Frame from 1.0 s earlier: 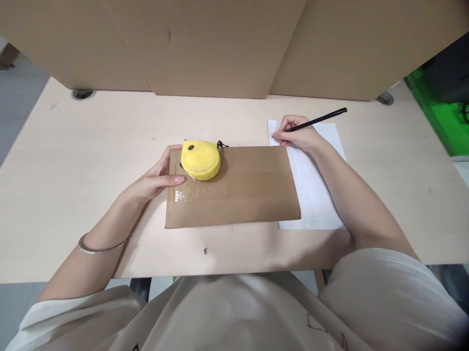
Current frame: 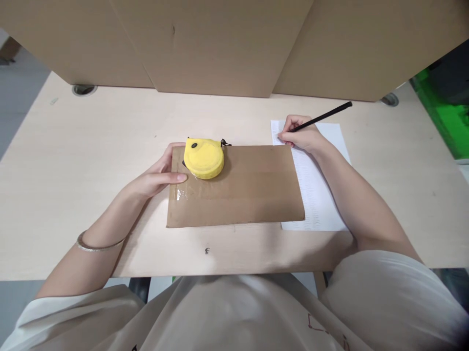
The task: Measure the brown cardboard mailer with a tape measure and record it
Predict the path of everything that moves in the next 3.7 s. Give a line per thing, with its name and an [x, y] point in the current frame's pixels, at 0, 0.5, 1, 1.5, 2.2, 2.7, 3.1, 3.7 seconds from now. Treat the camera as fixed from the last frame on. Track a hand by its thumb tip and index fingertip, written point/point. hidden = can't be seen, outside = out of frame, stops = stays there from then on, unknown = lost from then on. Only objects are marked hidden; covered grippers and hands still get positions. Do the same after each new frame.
yellow tape measure: [204, 158] [204, 158] [204, 158] [204, 158] [204, 158] [248, 140] [306, 155] [273, 108]
black pen: [317, 119] [315, 123] [315, 124] [308, 101] [289, 154] stops
left hand: [185, 179]/[190, 148] [186, 177]/[190, 148] [186, 177]/[189, 148] [186, 176]/[189, 148] [188, 175]/[189, 147] [171, 140]/[184, 140] [178, 145]/[182, 149] [231, 323]/[237, 279]
right hand: [274, 141]/[288, 132] [271, 142]/[287, 134] [271, 143]/[288, 134] [278, 121]/[297, 127] [260, 121]/[277, 123] [227, 150]/[249, 141] [304, 136]/[294, 149] [284, 80]/[268, 99]

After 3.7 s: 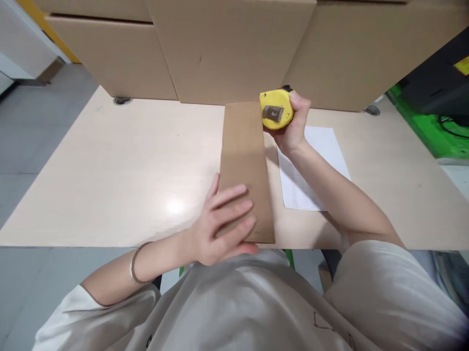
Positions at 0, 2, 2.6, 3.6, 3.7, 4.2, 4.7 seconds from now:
brown cardboard mailer box: [245, 173] [248, 172] [225, 180] [251, 186] stops
yellow tape measure: [276, 108] [290, 101] [263, 108] [232, 129] [253, 129] [296, 135] [296, 134]
left hand: [251, 251]/[255, 224] [235, 121]/[229, 91] [214, 132]/[213, 133] [226, 157]/[220, 127] [226, 158]/[223, 130] [225, 157]/[224, 133] [227, 155]/[221, 127]
right hand: [284, 88]/[272, 104] [277, 93]/[287, 98] [254, 91]/[255, 111] [214, 126]/[232, 132] [238, 124]/[254, 130] [287, 131]/[291, 135] [285, 129]/[287, 133]

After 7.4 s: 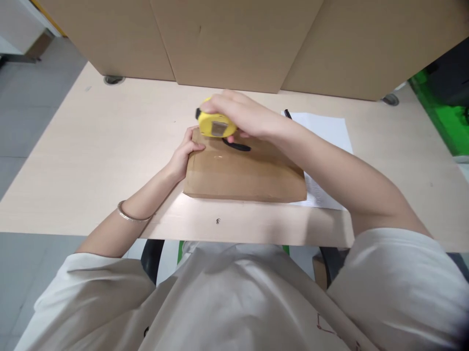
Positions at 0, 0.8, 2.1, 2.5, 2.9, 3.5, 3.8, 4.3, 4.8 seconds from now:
yellow tape measure: [216, 120] hidden [321, 132] [264, 125] [230, 142] [243, 144] stops
black pen: [290, 119] [290, 119] [290, 119] [290, 119] [290, 119] [290, 119] [297, 120] [333, 103] [328, 104]
left hand: [203, 148]/[203, 130] [204, 146]/[203, 117] [204, 144]/[199, 115] [204, 145]/[197, 114] [205, 152]/[186, 112] [207, 158]/[199, 118] [204, 158]/[199, 118] stops

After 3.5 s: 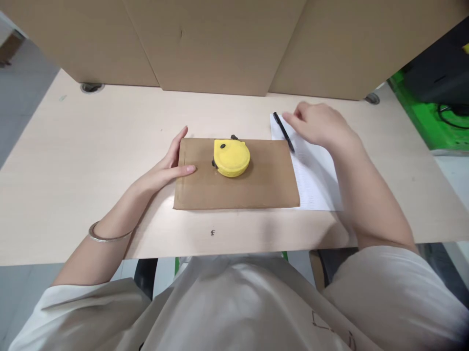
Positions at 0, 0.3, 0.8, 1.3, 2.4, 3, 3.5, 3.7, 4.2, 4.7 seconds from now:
brown cardboard mailer box: [236, 174] [236, 174] [234, 175] [235, 178] [239, 182] stops
black pen: [284, 132] [285, 128] [318, 112] [314, 115] [306, 117] [307, 119] [304, 122] [309, 120] [282, 135] hidden
left hand: [197, 169]/[186, 126] [193, 169]/[186, 126] [193, 169]/[184, 127] [192, 172]/[184, 128] [196, 177]/[185, 134] [196, 179]/[187, 135] [197, 178]/[189, 135] [197, 178]/[189, 134] [196, 176]/[189, 134] [194, 171]/[193, 136]
right hand: [276, 120]/[288, 125] [280, 134]/[293, 142] [285, 104]/[292, 119] [270, 132]/[288, 130] [269, 137]/[283, 136] [271, 139]/[283, 138] [269, 140]/[282, 138] [275, 140]/[285, 137] [279, 145]/[293, 159] [265, 131]/[275, 134]

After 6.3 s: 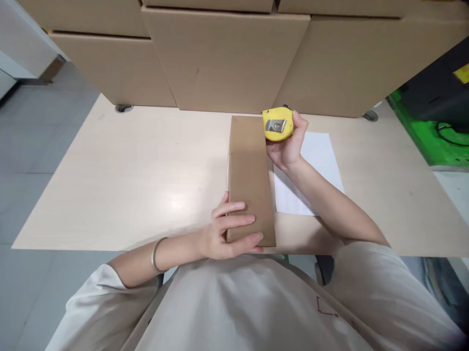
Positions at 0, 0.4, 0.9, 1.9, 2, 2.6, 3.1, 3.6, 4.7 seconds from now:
brown cardboard mailer box: [250, 180] [250, 179] [251, 184] [251, 184] [251, 184] [228, 179] [240, 192] [242, 194] [244, 198]
yellow tape measure: [278, 124] [286, 95] [253, 104] [286, 111] [285, 111] [281, 107] [263, 132] [225, 141] [241, 145]
left hand: [250, 251]/[256, 242] [209, 172]/[210, 144] [241, 135]/[240, 117] [236, 112]/[230, 125] [237, 112]/[231, 125] [226, 132]/[222, 110] [223, 156]/[216, 144] [226, 157]/[219, 138] [221, 141]/[226, 147]
right hand: [273, 107]/[255, 111] [280, 91]/[267, 96] [236, 100]/[251, 111] [273, 104]/[276, 119] [273, 105]/[277, 119] [273, 104]/[272, 113] [247, 122]/[247, 133] [206, 139]/[216, 143] [225, 148]/[242, 148]

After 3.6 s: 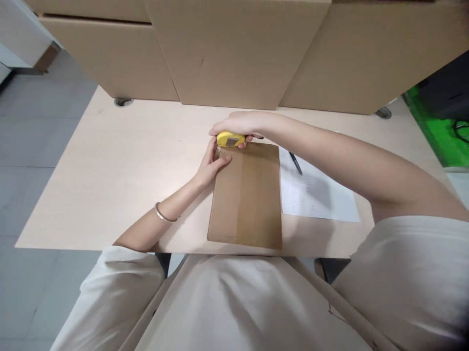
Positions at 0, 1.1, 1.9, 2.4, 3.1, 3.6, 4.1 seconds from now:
brown cardboard mailer box: [247, 194] [249, 199] [251, 199] [252, 198] [250, 197] [232, 174] [240, 178]
yellow tape measure: [231, 139] [249, 145] [302, 149] [302, 152] [297, 148] [327, 161] [324, 171]
left hand: [231, 156]/[223, 135] [226, 139]/[231, 145] [229, 140]/[233, 146] [230, 140]/[232, 146] [219, 253]/[213, 202] [180, 183]/[181, 164] [198, 145]/[205, 148]
right hand: [211, 136]/[221, 141] [231, 146]/[248, 147] [281, 150]/[289, 157] [278, 150]/[287, 161] [283, 138]/[283, 152] [318, 141]/[306, 154] [298, 160]/[297, 172]

